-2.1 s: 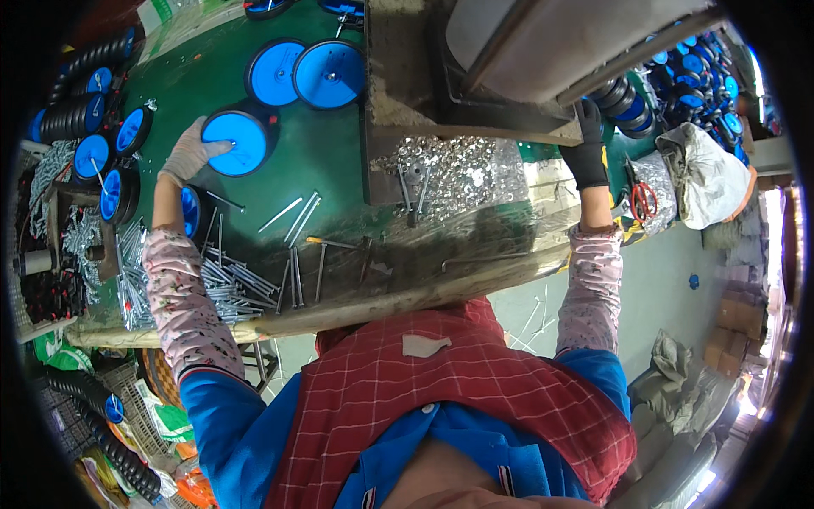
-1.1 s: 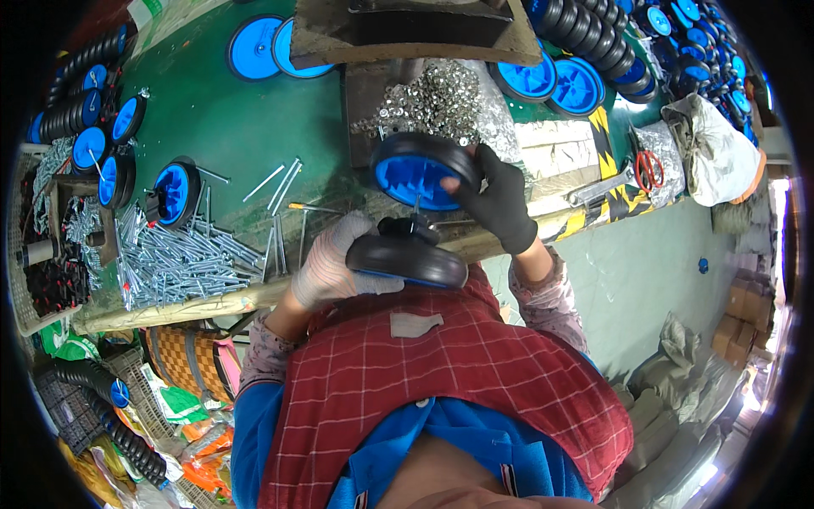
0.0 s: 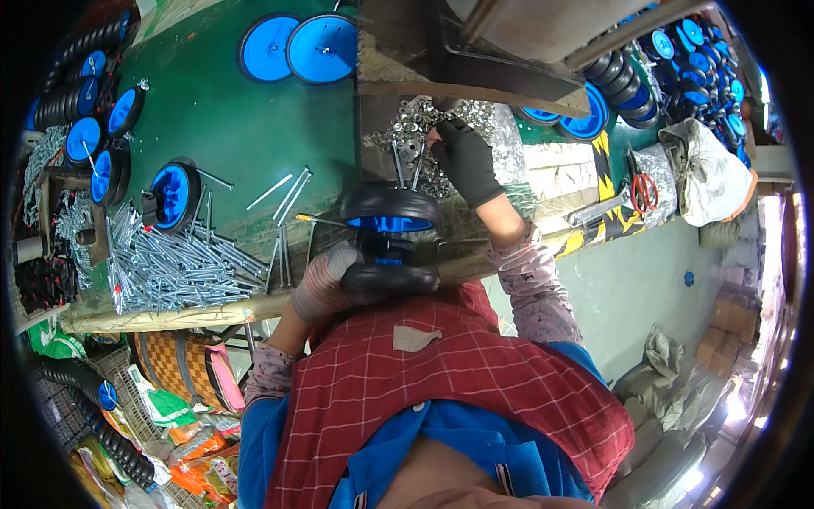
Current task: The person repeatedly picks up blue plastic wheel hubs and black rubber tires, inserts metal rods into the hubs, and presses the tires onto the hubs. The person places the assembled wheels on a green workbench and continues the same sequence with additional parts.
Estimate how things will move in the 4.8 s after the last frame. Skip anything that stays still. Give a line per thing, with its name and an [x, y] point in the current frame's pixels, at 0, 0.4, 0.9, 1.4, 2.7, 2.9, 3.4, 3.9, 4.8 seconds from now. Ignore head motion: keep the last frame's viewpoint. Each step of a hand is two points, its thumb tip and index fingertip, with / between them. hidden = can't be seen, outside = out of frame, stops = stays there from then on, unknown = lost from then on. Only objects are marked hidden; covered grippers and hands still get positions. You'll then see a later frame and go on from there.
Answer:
blue wheel with axle and bracket: [390, 277] [393, 279] [401, 222] [419, 126] hidden hidden hidden hidden hidden
blue wheel with black tire: [392, 210] [393, 210] [402, 159] [414, 181] hidden hidden hidden hidden hidden
blue wheel with axle and bracket: [323, 48] [323, 48] [323, 48] [323, 48] [440, 291] [440, 282] [399, 275] stops
blue wheel with black tire: [538, 113] [538, 113] [538, 113] [538, 113] [463, 181] [452, 192] [402, 205] [396, 207] [395, 207]
left hand: [378, 294]/[365, 268] [381, 300]/[369, 270] [389, 221]/[370, 185] [400, 107]/[379, 90] [407, 304]/[401, 257] [418, 306]/[409, 252] [379, 291]/[374, 265] [381, 297]/[374, 263] [388, 294]/[376, 264]
right hand: [436, 140]/[434, 136] [425, 142]/[420, 138] [442, 172]/[439, 155] [444, 134]/[433, 121] [485, 164]/[494, 156] [468, 182]/[480, 163] [445, 143]/[444, 138] [443, 135]/[441, 132] [429, 149]/[427, 141]

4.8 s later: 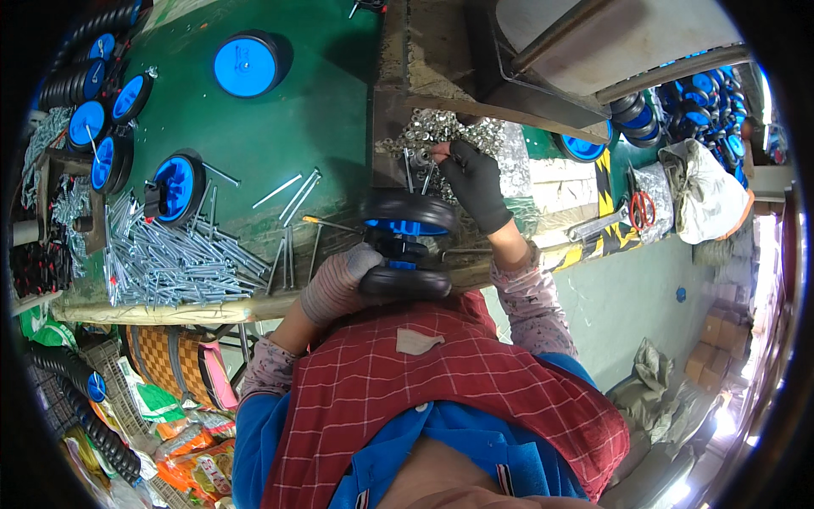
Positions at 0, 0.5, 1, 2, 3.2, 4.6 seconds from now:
blue wheel with axle and bracket: [404, 282] [422, 208] [441, 141] hidden hidden hidden
blue wheel with black tire: [408, 214] [424, 144] [424, 192] hidden hidden hidden
blue wheel with axle and bracket: [247, 65] [247, 65] [247, 65] [298, 110] [409, 282] [432, 139]
blue wheel with black tire: [584, 144] [584, 144] [584, 144] [570, 149] [422, 216] [432, 198]
left hand: [392, 299]/[382, 269] [411, 208]/[388, 161] [418, 113]/[403, 105] [300, 140]/[282, 112] [399, 301]/[389, 271] [415, 121]/[409, 110]
right hand: [439, 158]/[438, 150] [452, 172]/[451, 152] [452, 146]/[444, 132] [584, 154]/[578, 158] [457, 192]/[454, 184] [454, 146]/[447, 131]

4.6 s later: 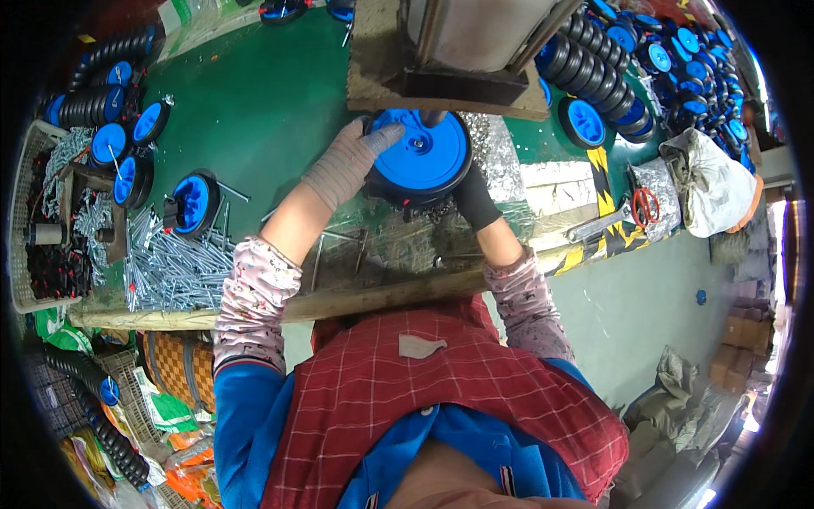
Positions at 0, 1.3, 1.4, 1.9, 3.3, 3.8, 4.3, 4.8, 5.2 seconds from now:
blue wheel with axle and bracket: [193, 204] [215, 208] [225, 211] [424, 298] [391, 286] [420, 145] [494, 202] hidden hidden
blue wheel with black tire: [582, 122] [580, 145] [577, 144] [442, 214] [389, 225] [414, 196] [445, 195] hidden hidden
blue wheel with axle and bracket: hidden hidden hidden hidden hidden hidden [333, 8] [339, 9] [318, 126]
blue wheel with black tire: [543, 93] [543, 93] [543, 93] [543, 93] [543, 93] [543, 93] [542, 122] [540, 148] [538, 166]
left hand: [398, 133]/[396, 124] [222, 229]/[202, 217] [232, 229]/[211, 214] [411, 324]/[401, 269] [388, 309]/[372, 276] [402, 125]/[389, 118] [369, 119]/[381, 128] [374, 4]/[362, 4] [326, 164]/[339, 123]
right hand: [444, 156]/[437, 143] [591, 142]/[593, 149] [597, 143]/[596, 148] [464, 202]/[470, 194] [439, 164]/[429, 168] [444, 157]/[435, 147] [499, 162]/[490, 155] [582, 142]/[587, 143] [560, 137]/[558, 135]

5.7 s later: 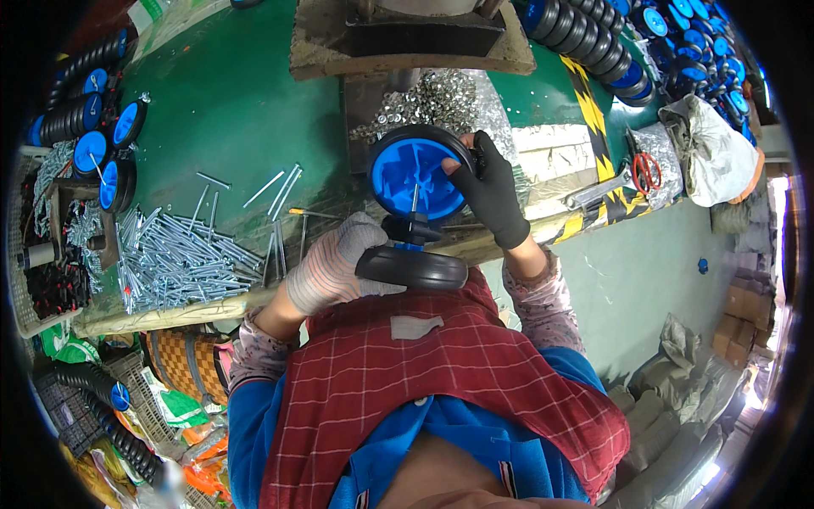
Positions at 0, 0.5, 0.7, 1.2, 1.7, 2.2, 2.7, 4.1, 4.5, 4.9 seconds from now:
blue wheel with axle and bracket: [412, 267] [385, 266] [375, 269] [371, 265] [371, 265] [375, 266] [396, 111] hidden hidden hidden
blue wheel with black tire: [421, 174] [374, 192] [372, 195] [358, 192] [355, 193] [360, 195] [386, 169] hidden hidden hidden
blue wheel with axle and bracket: outside outside outside outside outside outside outside outside outside [317, 16]
left hand: [396, 296]/[388, 242] [377, 286]/[366, 254] [368, 289]/[355, 257] [374, 292]/[357, 254] [376, 292]/[359, 254] [379, 287]/[360, 250] [374, 92]/[360, 88] [314, 36]/[311, 32] outside [325, 57]/[320, 47]
right hand: [444, 162]/[456, 150] [414, 218]/[419, 189] [430, 132]/[430, 129] [425, 128]/[424, 124] [411, 143]/[410, 137] [416, 147]/[410, 138] [432, 119]/[427, 105] [491, 24]/[493, 22] [493, 36]/[492, 35] [484, 30]/[489, 29]

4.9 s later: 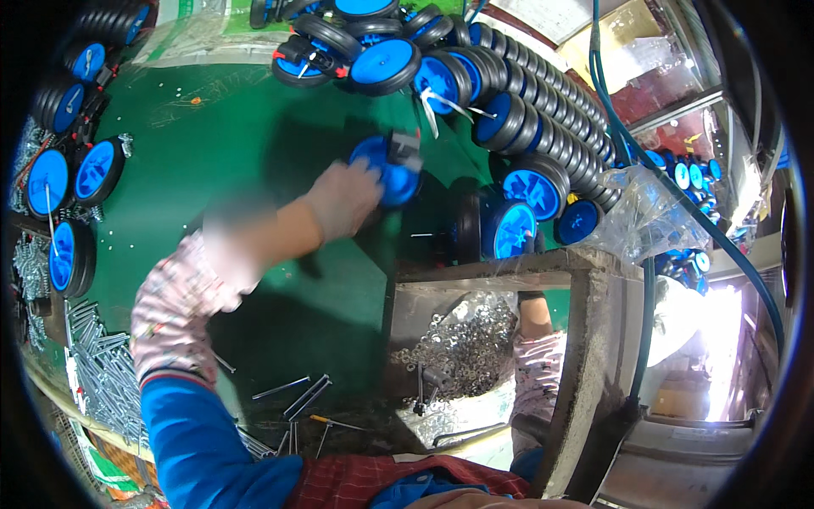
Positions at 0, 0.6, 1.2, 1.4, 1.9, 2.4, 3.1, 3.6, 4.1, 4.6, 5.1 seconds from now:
blue wheel with axle and bracket: [387, 171] [347, 392] stops
blue wheel with axle and bracket: [384, 65] [384, 65] [318, 285] [283, 376] stops
blue wheel with axle and bracket: [366, 6] [361, 11] [345, 203] [336, 305] stops
blue wheel with axle and bracket: [327, 37] [327, 37] [327, 37] [298, 48] [256, 241] [154, 356] stops
blue wheel with axle and bracket: [300, 64] [300, 64] [300, 64] [291, 76] [271, 188] [294, 279] stops
blue wheel with axle and bracket: hidden hidden [354, 29] [354, 29] [354, 29] [346, 42] outside [453, 488] [407, 474] [411, 474] [415, 476]
blue wheel with black tire: [511, 232] [516, 242] [515, 241] [514, 238] [514, 236] [515, 243] [498, 343] [472, 412] [410, 414] [417, 417] [420, 418]
left hand: [367, 216]/[364, 198] [384, 35]/[390, 15] [304, 216]/[343, 163] [317, 29]/outside [301, 131]/[309, 124] [365, 40]/[361, 25] [383, 508]/[400, 508] [425, 497]/[426, 471] [382, 474]/[380, 464] [386, 478]/[386, 461] [393, 477]/[393, 461]
right hand: [526, 229]/[526, 221] [519, 248]/[533, 236] [529, 241]/[528, 236] [532, 237]/[527, 234] [531, 236]/[525, 231] [533, 243]/[529, 238] [537, 338]/[526, 328] [487, 426]/[493, 397] [474, 335]/[479, 325] [469, 345]/[472, 337] [446, 373]/[445, 364]

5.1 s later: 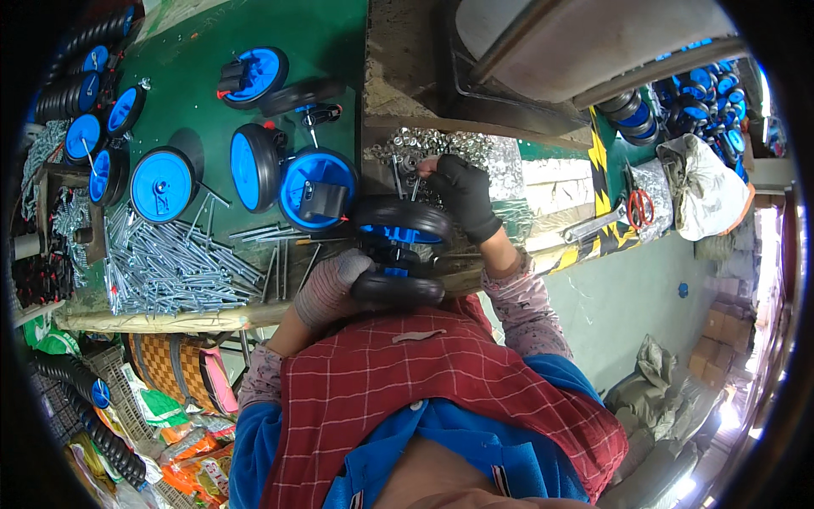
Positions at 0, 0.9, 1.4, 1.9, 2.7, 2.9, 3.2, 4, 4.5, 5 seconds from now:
blue wheel with axle and bracket: [317, 190] [317, 190] [317, 190] [317, 190] [317, 190] [317, 190] [317, 190] [317, 190] [332, 208] [429, 301]
blue wheel with axle and bracket: [398, 289] [418, 141] [656, 87] hidden hidden hidden hidden hidden hidden hidden
blue wheel with black tire: [402, 220] [409, 190] [631, 113] hidden hidden hidden hidden hidden hidden hidden
strung stack of wheels: [631, 117] [631, 117] [631, 117] [603, 80] [564, 79] stops
blue wheel with black tire: hidden hidden hidden [632, 121] [556, 170] [555, 170] [546, 194] [475, 245] [469, 176] [433, 209]
blue wheel with black tire: hidden hidden hidden hidden hidden hidden [547, 165] [555, 186] stops
white string: hidden hidden hidden hidden [563, 170] [569, 173] [559, 240] hidden hidden hidden
left hand: [383, 304]/[374, 271] [400, 126]/[395, 106] [367, 240]/[377, 221] [429, 217]/[416, 208] [542, 172]/[522, 139] [543, 174]/[519, 142] [537, 199]/[525, 163] [406, 276]/[413, 249] [326, 248]/[334, 220] [407, 321]/[397, 281]
right hand: [429, 175]/[424, 163] [434, 149]/[430, 128] [668, 125]/[658, 115] [626, 118]/[651, 123] [563, 188]/[573, 181] [558, 187]/[559, 182] [559, 294]/[559, 300] [492, 259]/[497, 229] [502, 185]/[492, 167] [458, 214]/[454, 186]

